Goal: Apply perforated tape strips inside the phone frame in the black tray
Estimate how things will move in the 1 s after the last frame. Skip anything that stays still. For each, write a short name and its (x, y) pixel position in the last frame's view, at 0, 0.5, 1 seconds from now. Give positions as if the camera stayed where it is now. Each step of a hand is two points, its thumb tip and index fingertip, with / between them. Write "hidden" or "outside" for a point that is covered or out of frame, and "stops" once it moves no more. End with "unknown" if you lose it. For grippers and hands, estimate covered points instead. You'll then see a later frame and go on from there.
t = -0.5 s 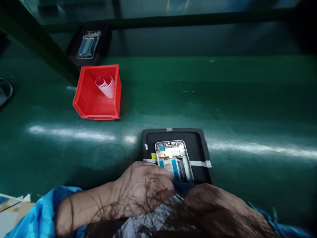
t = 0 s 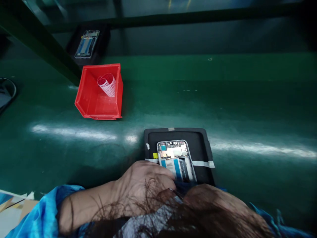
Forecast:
black tweezers: hidden (260, 182) (233, 153)

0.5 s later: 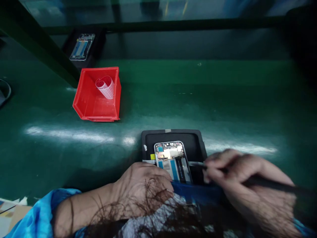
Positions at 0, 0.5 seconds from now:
black tweezers: (250, 179) (226, 152)
right hand: (206, 172)/(228, 188) (189, 146)/(200, 152)

